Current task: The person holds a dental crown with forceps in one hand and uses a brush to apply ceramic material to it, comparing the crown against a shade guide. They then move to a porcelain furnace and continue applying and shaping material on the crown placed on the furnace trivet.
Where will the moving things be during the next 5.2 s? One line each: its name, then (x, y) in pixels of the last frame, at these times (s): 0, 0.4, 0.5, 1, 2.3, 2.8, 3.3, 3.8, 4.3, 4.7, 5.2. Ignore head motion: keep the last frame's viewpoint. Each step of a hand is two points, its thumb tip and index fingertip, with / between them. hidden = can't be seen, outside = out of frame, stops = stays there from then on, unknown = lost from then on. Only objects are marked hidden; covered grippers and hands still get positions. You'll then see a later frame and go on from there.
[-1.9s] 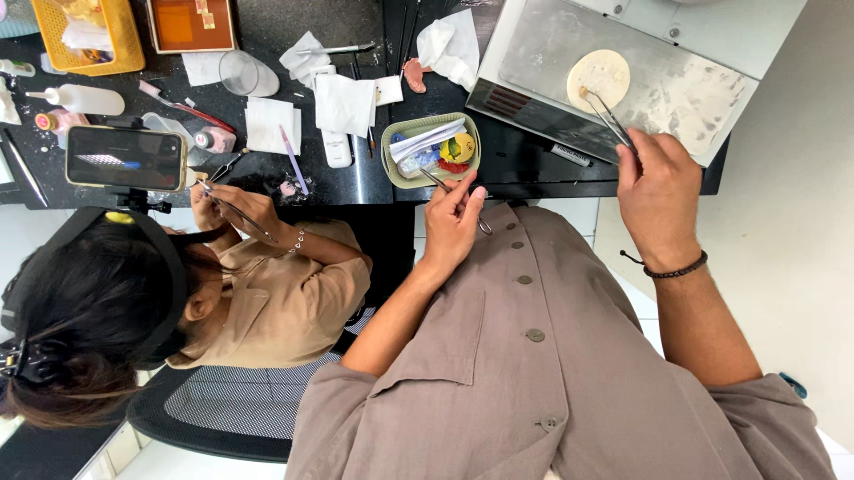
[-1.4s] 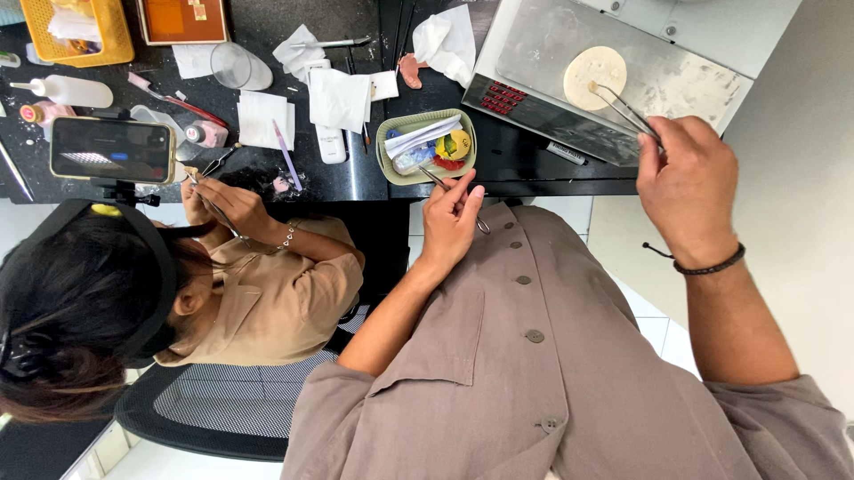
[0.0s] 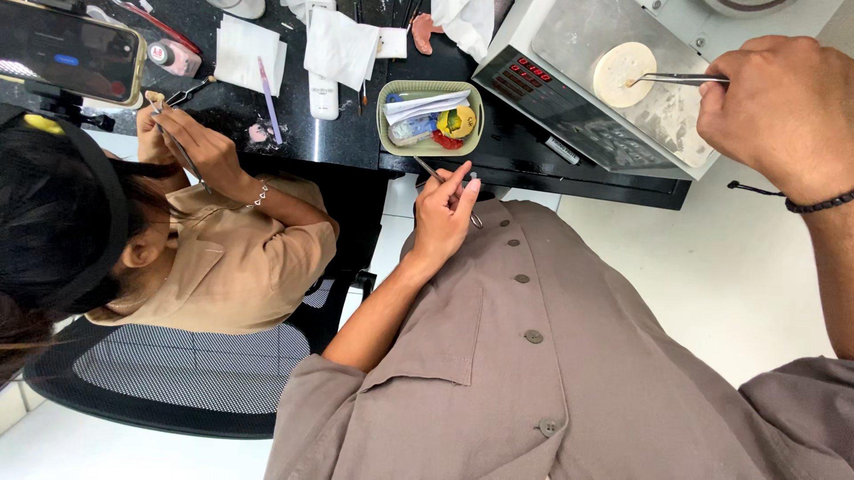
metal tweezers: (683, 79) (682, 72) (683, 69) (685, 64) (546, 290) (426, 401) outside outside outside outside outside
ring-handled steel forceps: (447, 189) (447, 189) (447, 190) (444, 191) (545, 313) (426, 407) outside outside outside outside outside
left hand: (476, 185)/(470, 164) (475, 185)/(470, 165) (475, 185)/(470, 165) (474, 186)/(467, 165) (543, 298)/(552, 307) (418, 413)/(437, 411) outside outside outside outside outside
right hand: (714, 88)/(728, 91) (719, 80)/(731, 80) (722, 76)/(734, 74) (724, 71)/(742, 69) (573, 304)/(568, 298) (444, 413)/(440, 401) outside outside outside outside outside

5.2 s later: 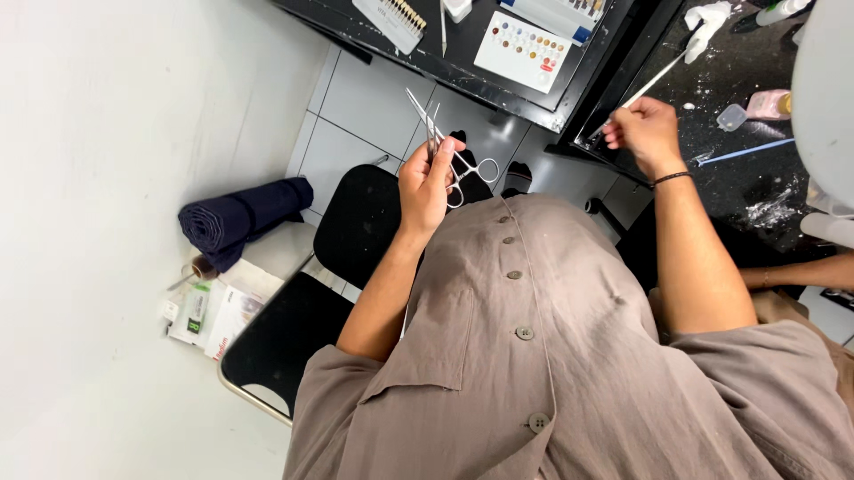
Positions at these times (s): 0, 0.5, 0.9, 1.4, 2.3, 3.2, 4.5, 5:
metal tweezers: (432, 137) (393, 108) (393, 107) (395, 98) (460, 109) (550, 371) (374, 69) (375, 67)
ring-handled steel forceps: (446, 147) (404, 120) (401, 119) (403, 112) (456, 127) (532, 378) (375, 85) (374, 83)
white brush with black end: (645, 91) (582, 100) (579, 98) (584, 99) (598, 181) outside (548, 111) (548, 113)
left hand: (447, 144)/(463, 151) (406, 113)/(418, 127) (403, 115)/(414, 128) (405, 108)/(416, 122) (464, 125)/(463, 141) (542, 383)/(531, 381) (380, 82)/(385, 100) (380, 80)/(385, 97)
right hand: (611, 105)/(610, 110) (561, 83)/(560, 84) (557, 88)/(556, 88) (557, 90)/(555, 90) (580, 165)/(581, 165) outside (548, 83)/(551, 87) (545, 87)/(551, 87)

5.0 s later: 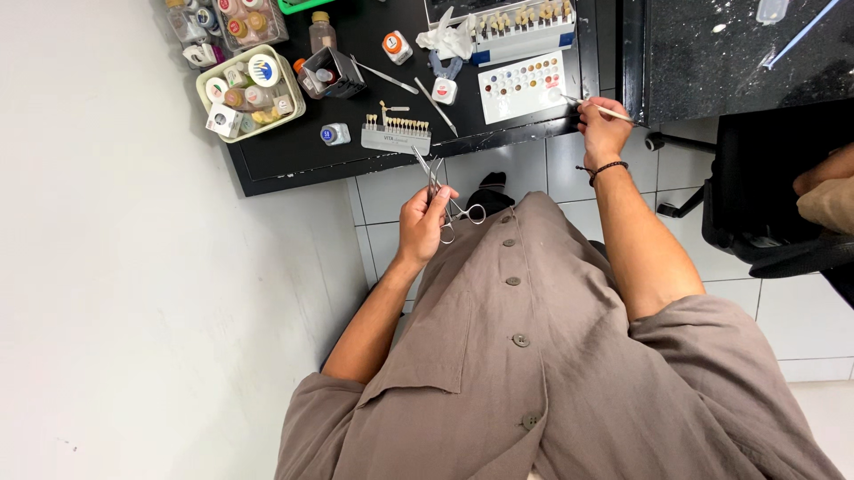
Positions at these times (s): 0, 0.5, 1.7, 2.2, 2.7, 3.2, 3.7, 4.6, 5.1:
metal tweezers: (434, 183) (472, 180) outside outside outside outside outside outside outside
ring-handled steel forceps: (440, 195) (478, 195) outside outside outside outside outside outside outside
white brush with black end: (606, 112) (666, 147) outside outside outside hidden outside outside outside
left hand: (445, 190)/(455, 199) (486, 192)/(491, 203) outside outside outside outside outside outside outside
right hand: (582, 91)/(588, 87) (651, 129)/(650, 130) outside outside unknown

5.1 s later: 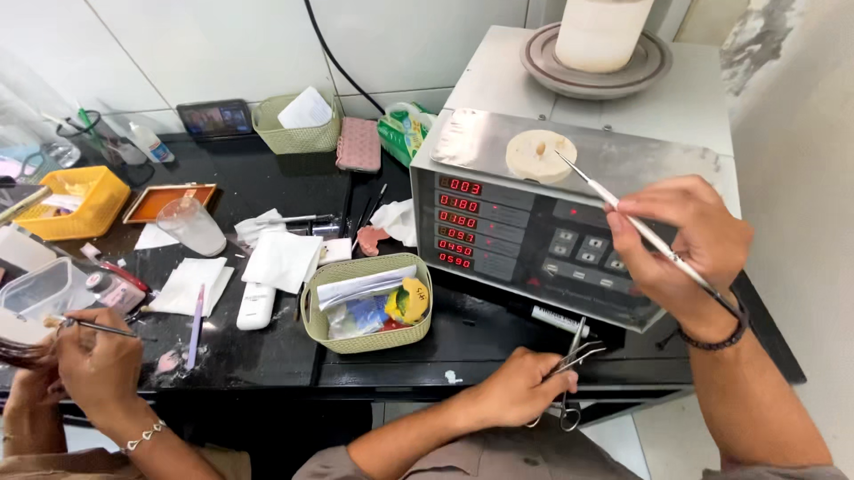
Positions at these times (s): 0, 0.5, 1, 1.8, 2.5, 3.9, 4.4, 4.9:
metal tweezers: (574, 359) (572, 368) (554, 378) (560, 385) (562, 389) (562, 389) (563, 390) (546, 385)
ring-handled steel forceps: (568, 376) (577, 353) (558, 370) (567, 377) (566, 382) (566, 382) (566, 382) (546, 382)
white brush with black end: (650, 236) (638, 250) (620, 249) (623, 253) (631, 249) (626, 256) (630, 256) (734, 148)
left hand: (572, 373)/(568, 383) (571, 384)/(561, 391) (550, 399)/(537, 402) (556, 404)/(545, 406) (556, 407)/(546, 408) (557, 408)/(546, 411) (557, 407)/(550, 410) (545, 403)/(533, 409)
right hand: (610, 210)/(626, 205) (604, 228)/(616, 214) (592, 228)/(605, 215) (595, 232)/(610, 223) (601, 225)/(614, 218) (597, 227)/(611, 223) (599, 230)/(611, 224) (730, 151)/(734, 149)

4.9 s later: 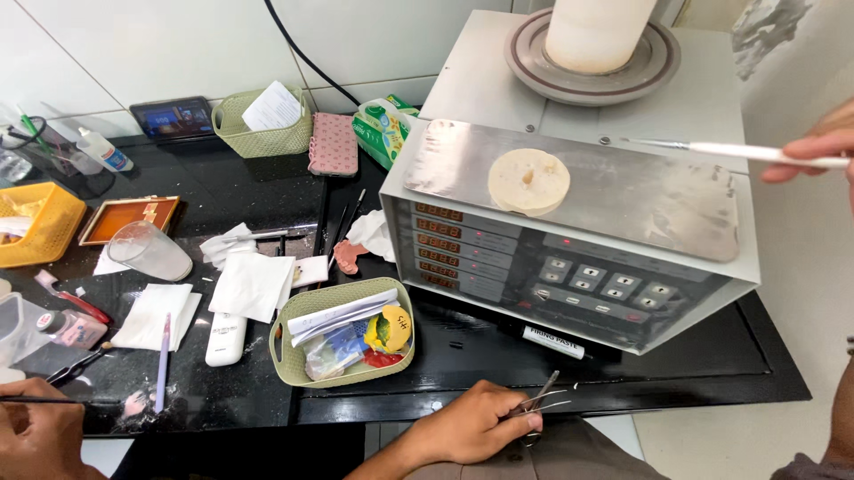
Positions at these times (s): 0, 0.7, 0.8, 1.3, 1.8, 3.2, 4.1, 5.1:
metal tweezers: (538, 404) (515, 412) (516, 411) (513, 407) (516, 409) (521, 416) (524, 418) (535, 421)
ring-handled steel forceps: (538, 400) (514, 417) (514, 417) (513, 412) (515, 414) (519, 420) (523, 422) (529, 421)
white brush with black end: (747, 152) (664, 162) (664, 162) (660, 164) (666, 161) (688, 168) (694, 189) (689, 222)
right hand: (743, 155)/(747, 152) (652, 167)/(638, 158) (648, 169)/(633, 160) (642, 170)/(629, 162) (646, 165)/(631, 160) (659, 170)/(648, 162) (699, 182)/(676, 179) (663, 224)/(650, 204)

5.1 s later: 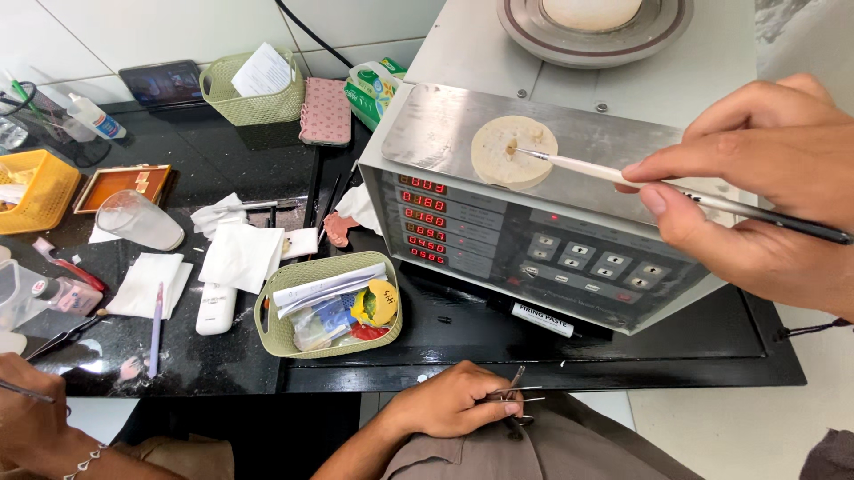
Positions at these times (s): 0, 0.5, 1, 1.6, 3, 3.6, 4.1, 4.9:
metal tweezers: (518, 396) (518, 396) (514, 389) (505, 311) outside (536, 433) (367, 373) (394, 465)
ring-handled steel forceps: (511, 396) (512, 396) (510, 396) (504, 333) outside outside (771, 64) outside
white brush with black end: (681, 195) (687, 198) (719, 220) (744, 237) outside (477, 431) (338, 384) outside
left hand: (514, 412)/(515, 412) (514, 413)/(514, 413) (512, 407)/(512, 410) (516, 330)/(514, 340) outside (570, 466)/(564, 435) (397, 367)/(397, 346) (411, 457)/(411, 435)
right hand: (653, 197)/(640, 175) (705, 206)/(687, 179) (829, 317)/(834, 296) (681, 272)/(715, 241) outside outside/(573, 472) outside/(775, 110) outside/(758, 27)

